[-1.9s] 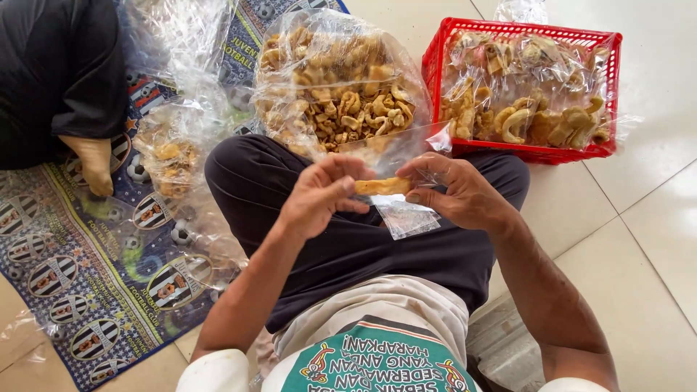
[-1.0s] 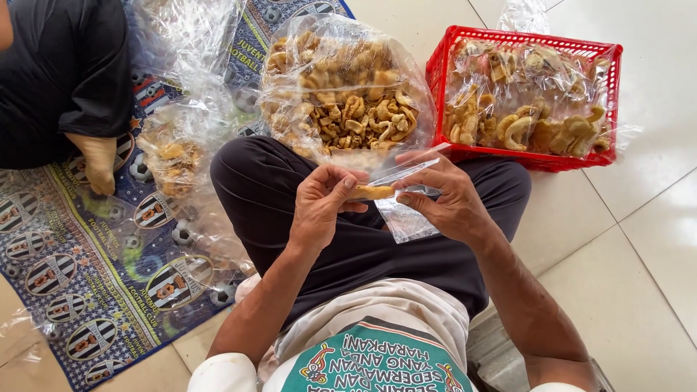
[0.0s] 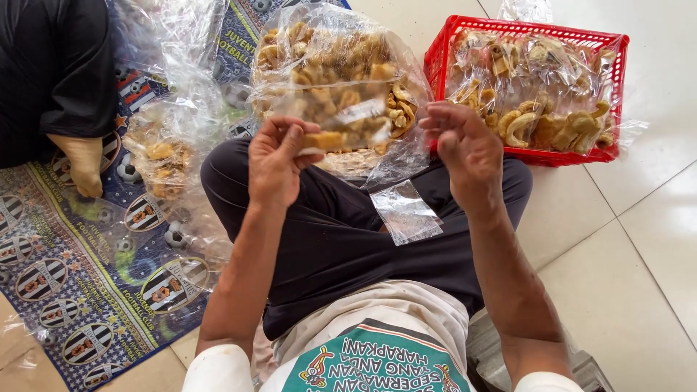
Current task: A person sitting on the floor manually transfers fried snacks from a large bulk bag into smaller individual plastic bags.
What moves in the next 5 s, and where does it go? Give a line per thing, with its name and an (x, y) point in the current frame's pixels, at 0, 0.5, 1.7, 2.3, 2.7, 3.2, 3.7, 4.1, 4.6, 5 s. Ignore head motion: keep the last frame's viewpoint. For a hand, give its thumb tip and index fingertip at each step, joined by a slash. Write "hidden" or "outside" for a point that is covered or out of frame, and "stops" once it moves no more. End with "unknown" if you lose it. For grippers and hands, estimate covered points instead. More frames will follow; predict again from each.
small clear plastic bag: (343, 122) (323, 96) (349, 135) (352, 141) (354, 138) (347, 145) (343, 151) stops
long fried snack piece: (323, 140) (307, 118) (322, 144) (331, 149) (331, 146) (327, 148) (323, 150) (323, 153) (327, 159) (323, 154)
short fried snack piece: hidden hidden (396, 129) (372, 145) (364, 136) (342, 139) (337, 141) (331, 139) (325, 138) (319, 135)
left hand: (293, 126)/(295, 123) (279, 108)/(284, 106) (296, 126)/(301, 124) (309, 130)/(313, 128) (318, 141)/(310, 118) (321, 141)/(310, 120) (328, 146)/(310, 117) (331, 149)/(316, 115) (311, 137)/(307, 112) (306, 131)/(301, 117)
right hand: (441, 137)/(426, 112) (374, 122)/(374, 118) (398, 136)/(411, 131) (377, 135)/(390, 138) (369, 132)/(385, 137) (373, 149)/(366, 170) (353, 167)/(350, 142) (360, 160)/(347, 143) (364, 160)/(342, 163) (364, 166)/(349, 155)

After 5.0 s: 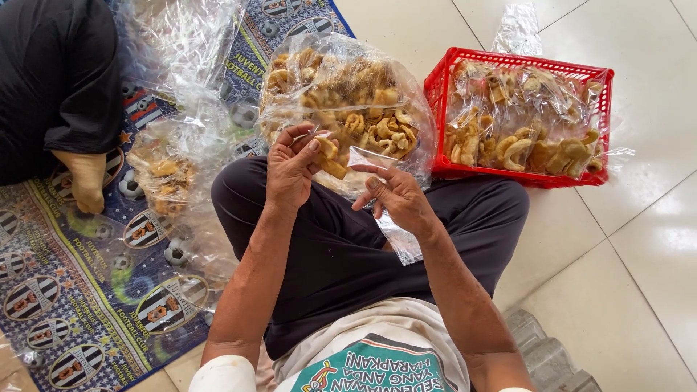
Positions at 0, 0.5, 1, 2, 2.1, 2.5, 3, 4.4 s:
small clear plastic bag: (346, 161) (321, 130) (305, 110) (321, 127) (321, 126) (325, 132) (334, 153) (358, 179)
long fried snack piece: (330, 166) (306, 142) (285, 127) (302, 138) (303, 137) (307, 138) (323, 162) (344, 188)
short fried snack piece: (326, 147) (297, 124) (274, 111) (294, 121) (295, 119) (300, 121) (315, 144) (333, 173)
oblong fried snack piece: hidden hidden hidden hidden hidden (394, 125) (384, 154) (363, 164)
left hand: (312, 143)/(307, 129) (282, 118)/(276, 111) (257, 110)/(254, 105) (277, 117)/(273, 110) (279, 117)/(274, 109) (283, 117)/(278, 109) (302, 139)/(296, 128) (342, 174)/(325, 156)
right hand: (371, 178)/(355, 167) (434, 138)/(423, 140) (403, 142)/(401, 140) (381, 103)/(381, 109) (383, 114)/(382, 118) (404, 131)/(413, 118) (398, 163)/(410, 152) (376, 168)/(392, 170)

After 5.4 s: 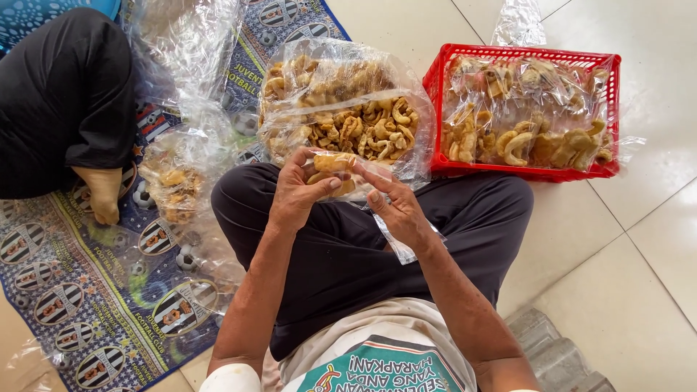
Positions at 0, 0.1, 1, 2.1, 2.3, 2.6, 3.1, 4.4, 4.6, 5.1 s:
small clear plastic bag: (351, 175) (352, 175) (355, 180) (357, 179) (342, 167) (301, 125) (290, 114) (294, 119) stops
long fried snack piece: (339, 188) (340, 190) (341, 193) (347, 192) (328, 179) (291, 147) (283, 138) stops
short fried snack piece: (322, 177) (323, 179) (333, 180) hidden hidden (275, 135) (268, 128) stops
oblong fried snack piece: (333, 163) (334, 165) (337, 165) (335, 166) (313, 153) (270, 120) (261, 112) stops
left hand: (340, 181)/(326, 153) (340, 182)/(328, 153) (329, 169)/(328, 151) (338, 166)/(334, 156) (314, 153)/(309, 142) (261, 121)/(258, 115) (252, 114)/(251, 110) stops
right hand: (365, 191)/(353, 164) (367, 192)/(355, 165) (381, 190)/(371, 172) (380, 194)/(370, 173) (407, 172)/(398, 158) (403, 138)/(403, 133) (382, 122)/(382, 118) (375, 121)/(377, 110) (367, 155)/(366, 149) (382, 109)/(390, 102)

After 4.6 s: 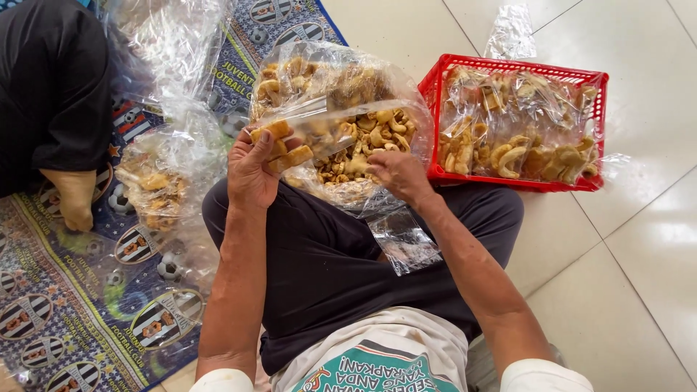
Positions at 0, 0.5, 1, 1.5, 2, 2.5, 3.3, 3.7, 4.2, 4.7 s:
small clear plastic bag: (303, 135) (301, 135) (324, 147) (346, 180) (349, 189) (352, 191) (359, 199) (358, 202) (343, 186) (306, 131)
long fried snack piece: (291, 158) (290, 159) (312, 168) (327, 196) (330, 204) (337, 210) (345, 216) (347, 219) (332, 207) (293, 157)
short fried snack piece: (277, 148) (275, 148) (299, 155) (317, 182) (318, 190) (325, 196) hidden hidden hidden hidden
oblong fried snack piece: (271, 132) (270, 132) (298, 140) (315, 166) (318, 173) (325, 180) (330, 188) (333, 192) (318, 179) (276, 127)
rounded fried snack piece: hidden hidden (414, 149) (393, 178) (387, 187) (367, 185) (360, 197) (364, 200) (347, 187) (305, 133)
left hand: (263, 133)/(261, 129) (263, 133)/(260, 130) (291, 139)/(289, 136) (309, 167)/(308, 159) (309, 174)/(314, 166) (319, 176)/(323, 167) (332, 187)/(333, 173) (331, 190)/(331, 174) (317, 176)/(318, 166) (266, 131)/(268, 124)
right hand: (371, 168)/(370, 163) (383, 121)/(392, 114) (418, 156)/(424, 130) (396, 195)/(405, 167) (396, 199)/(399, 181) (384, 196)/(382, 182) (377, 208)/(370, 195) (382, 198)/(372, 188) (380, 194)/(372, 171) (363, 155)/(360, 148)

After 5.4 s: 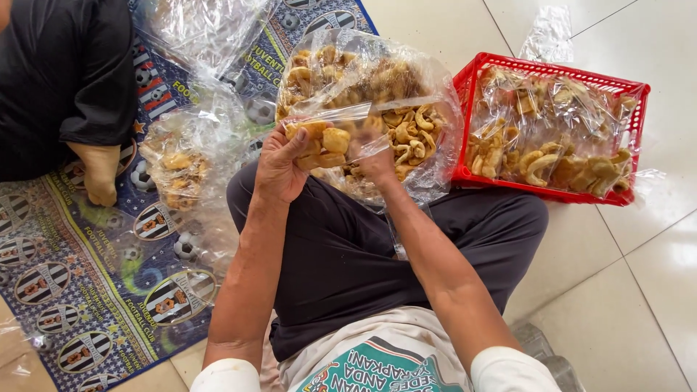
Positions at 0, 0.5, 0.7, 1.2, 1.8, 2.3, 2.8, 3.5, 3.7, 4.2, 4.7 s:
small clear plastic bag: (333, 136) (334, 135) (334, 134) (334, 136) (331, 134) (332, 135) (336, 139) (352, 153) (353, 155) (354, 154) (355, 161)
long fried snack piece: (321, 161) (322, 158) (321, 158) (322, 160) (319, 159) (320, 159) (324, 161) (333, 171) (334, 171) (335, 172) (333, 181)
oblong fried snack piece: (306, 130) (307, 127) (308, 126) (309, 128) (305, 127) (306, 129) (310, 131) (322, 140) (323, 141) (326, 142) (328, 148)
rounded fried snack piece: (335, 140) (336, 138) (336, 136) (336, 138) (332, 137) (333, 137) (338, 141) (348, 155) (350, 155) (351, 154) (353, 165)
curled fried snack piece: hidden hidden hidden hidden hidden hidden (427, 163) (402, 148) (395, 150) (375, 143) (374, 149)
left hand: (302, 128)/(304, 115) (301, 127)/(303, 115) (299, 128)/(301, 116) (300, 130)/(302, 119) (296, 131)/(299, 119) (297, 131)/(298, 118) (302, 131)/(303, 121) (321, 138)/(319, 126) (322, 140)/(322, 127) (325, 141)/(323, 130) (326, 149)/(322, 136)
right hand: (355, 145)/(351, 138) (404, 142)/(408, 138) (385, 139)/(382, 135) (385, 140)/(382, 136) (384, 154)/(383, 151) (379, 138)/(377, 129) (416, 157)/(425, 131) (402, 155)/(415, 139) (394, 150)/(409, 136) (384, 140)/(390, 133) (379, 155)/(387, 157)

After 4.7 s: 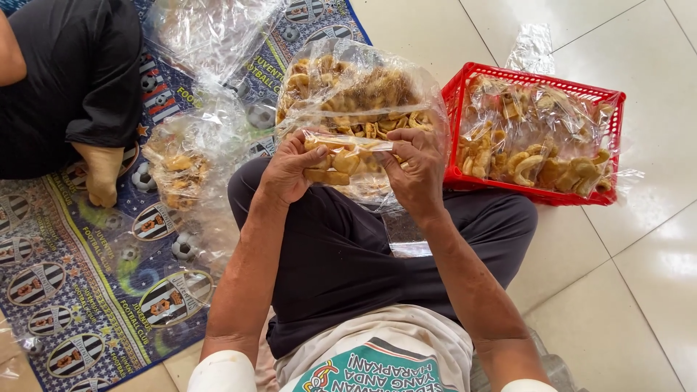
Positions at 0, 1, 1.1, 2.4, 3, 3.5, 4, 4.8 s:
small clear plastic bag: (348, 158) (363, 165) (362, 166) (383, 210) (384, 209) (385, 218) (392, 234) (398, 236)
long fried snack piece: (328, 176) (352, 189) (356, 191) (391, 229) (394, 226) hidden hidden hidden
oblong fried snack piece: (323, 145) (336, 165) (338, 165) hidden hidden hidden hidden hidden
rounded fried snack piece: (346, 161) (360, 169) (364, 172) hidden hidden hidden hidden hidden
curled fried snack piece: (367, 146) (383, 158) (375, 153) (385, 191) (377, 193) hidden hidden hidden
left hand: (322, 147)/(318, 135) (342, 169)/(344, 157) (344, 171)/(347, 160) (376, 199)/(380, 183) (375, 197)/(375, 168) (376, 197)/(377, 194) (382, 215)/(381, 217) (390, 220)/(393, 216)
right hand: (371, 149)/(379, 152) (374, 173)/(384, 146) (378, 167)/(385, 149) (401, 178)/(395, 160) (387, 188)/(388, 185) (384, 204)/(387, 198) (388, 224)/(387, 211) (398, 224)/(398, 224)

